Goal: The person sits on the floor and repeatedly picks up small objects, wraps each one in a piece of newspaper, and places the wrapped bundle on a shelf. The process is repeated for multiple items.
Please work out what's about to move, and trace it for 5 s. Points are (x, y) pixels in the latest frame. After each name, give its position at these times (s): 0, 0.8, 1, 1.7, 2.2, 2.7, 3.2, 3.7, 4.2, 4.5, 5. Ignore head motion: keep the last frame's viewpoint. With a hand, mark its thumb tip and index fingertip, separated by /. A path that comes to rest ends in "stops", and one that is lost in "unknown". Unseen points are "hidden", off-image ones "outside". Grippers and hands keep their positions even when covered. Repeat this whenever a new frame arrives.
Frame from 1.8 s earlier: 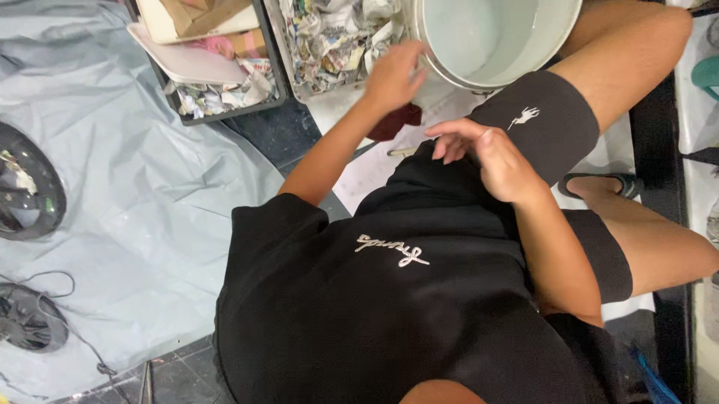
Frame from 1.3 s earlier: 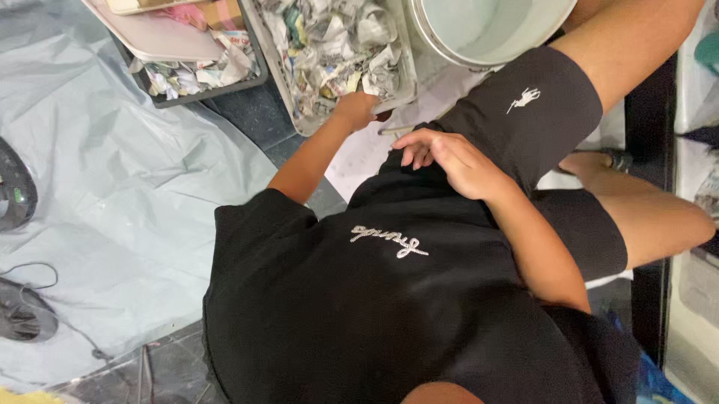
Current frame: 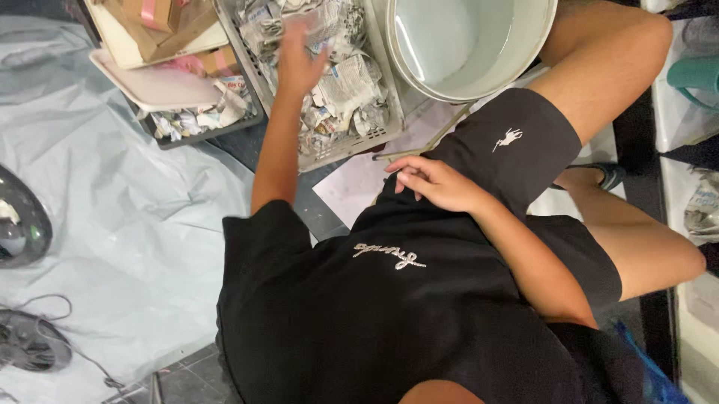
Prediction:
newspaper sheet with green patch: (309, 22) (555, 143) (625, 218) (631, 276) (596, 246) (626, 249) (648, 243) (642, 175) (609, 188) (613, 205) (628, 217)
left hand: (324, 45)/(307, 18) (531, 125)/(538, 113) (621, 214)/(626, 206) (642, 281)/(652, 275) (605, 258)/(628, 242) (631, 258)/(643, 251) (674, 201)/(672, 198) (664, 114)/(643, 108) (562, 210)/(552, 200) (624, 213)/(680, 190) (609, 249)/(642, 238)
right hand: (401, 175)/(389, 169) (544, 190)/(589, 140) (616, 235)/(644, 195) (653, 263)/(659, 266) (619, 243)/(622, 240) (614, 251)/(628, 232) (651, 276)/(658, 247) (656, 230)/(648, 214) (671, 169)/(670, 169) (656, 162)/(682, 152) outside

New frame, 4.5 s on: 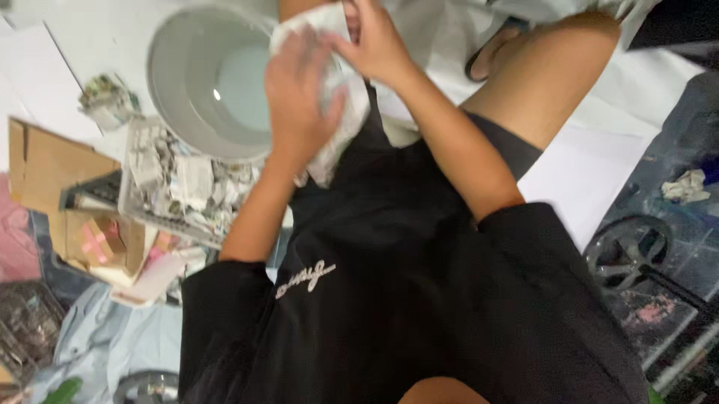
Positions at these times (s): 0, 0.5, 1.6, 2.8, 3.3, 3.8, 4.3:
newspaper sheet with green patch: (337, 95) (368, 84) (359, 66) (346, 78) (344, 74) (347, 81) (346, 84)
small slim shiny glass item: hidden hidden hidden (339, 8) (346, 11) (358, 33) hidden
left hand: (341, 95)/(323, 50) (396, 114)/(402, 81) (390, 110)/(395, 88) (340, 29)/(321, 2) (340, 34)/(338, 2) (345, 42)/(344, 26) (336, 48)/(341, 36)
right hand: (325, 36)/(333, 6) outside outside (364, 34)/(372, 19) (356, 22)/outside (361, 47)/(377, 30) (365, 39)/(388, 40)

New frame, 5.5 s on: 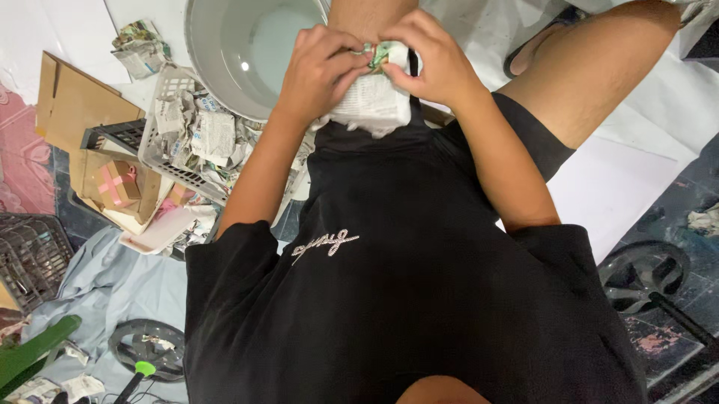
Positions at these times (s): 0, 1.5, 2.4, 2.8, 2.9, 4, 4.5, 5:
newspaper sheet with green patch: (373, 92) (380, 111) (396, 126) (399, 114) (431, 102) hidden hidden hidden
left hand: (366, 74)/(368, 59) (362, 134)/(382, 115) (372, 144)/(373, 114) (376, 117)/(380, 86) (397, 101)/(406, 75) (524, 89)/(553, 68) (528, 93)/(557, 70) (350, 144)/(356, 135)
right hand: (391, 68)/(390, 44) (398, 123)/(403, 114) (407, 127)/(404, 106) (417, 134)/(416, 106) (461, 106)/(461, 82) outside outside (361, 132)/(339, 120)

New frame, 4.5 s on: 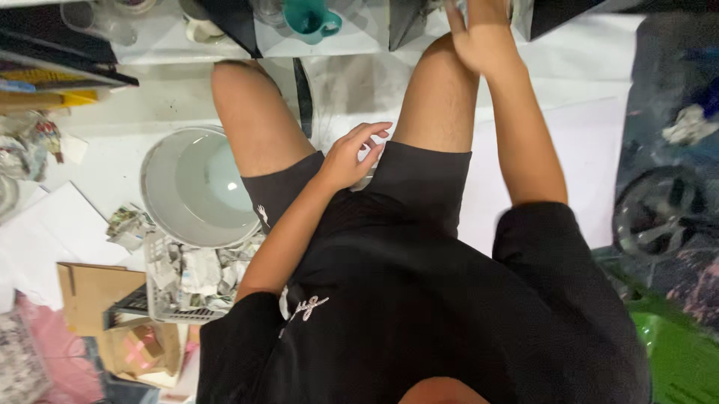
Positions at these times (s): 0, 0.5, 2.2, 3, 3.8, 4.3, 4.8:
newspaper sheet with blue print: hidden hidden hidden hidden hidden (168, 303) (197, 278)
left hand: (381, 148)/(389, 125) (256, 251)/(259, 242) (253, 280)/(238, 285) (203, 305)/(209, 301) unknown
right hand: (452, 7)/outside (244, 246)/(225, 245) (211, 360)/(207, 356) (211, 359)/(206, 354) (211, 348)/(206, 343) (204, 332)/(194, 322) (182, 269)/(164, 244)

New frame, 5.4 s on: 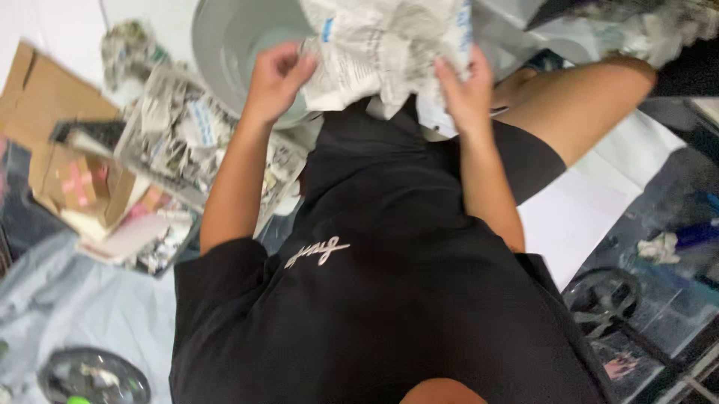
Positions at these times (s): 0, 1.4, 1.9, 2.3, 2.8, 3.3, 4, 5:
newspaper sheet with blue print: (384, 54) (370, 59) (376, 65) (369, 69) (368, 77) (352, 65) (349, 67) (393, 72)
small clear drinking glass: hidden hidden hidden outside (494, 34) (400, 79) (396, 46) (386, 65)
left hand: (314, 60)/(314, 61) (388, 120)/(406, 60) (393, 122)/(411, 63) (392, 122)/(408, 64) (398, 134)/(405, 80) (403, 143)/(407, 101) (307, 8)/(317, 11) (374, 87)/(378, 67)

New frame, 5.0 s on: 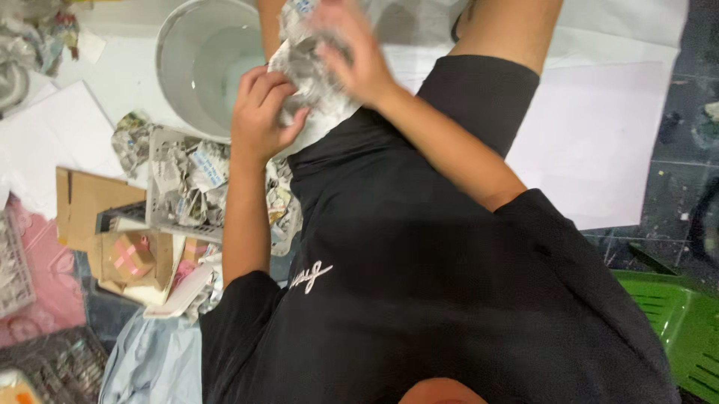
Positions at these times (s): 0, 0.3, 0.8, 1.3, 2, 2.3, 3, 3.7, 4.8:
newspaper sheet with blue print: (315, 81) (320, 83) (306, 99) (308, 103) (302, 103) (296, 107) (293, 82) (304, 52) outside
left hand: (303, 104)/(293, 87) (310, 101)/(290, 90) (300, 98)/(288, 82) (307, 78)/(306, 47) (297, 72)/(295, 61) (294, 72)/(289, 53) (271, 86)/(287, 96) (322, 80)/(305, 54) (286, 58)/(273, 43)
right hand: (322, 54)/(321, 24) (331, 32)/(338, 22) (312, 107)/(310, 83) (326, 117)/(323, 66) (337, 102)/(329, 65) (317, 115)/(298, 95) (328, 118)/(300, 81) (318, 61)/(324, 59) (358, 33)/(359, 13)

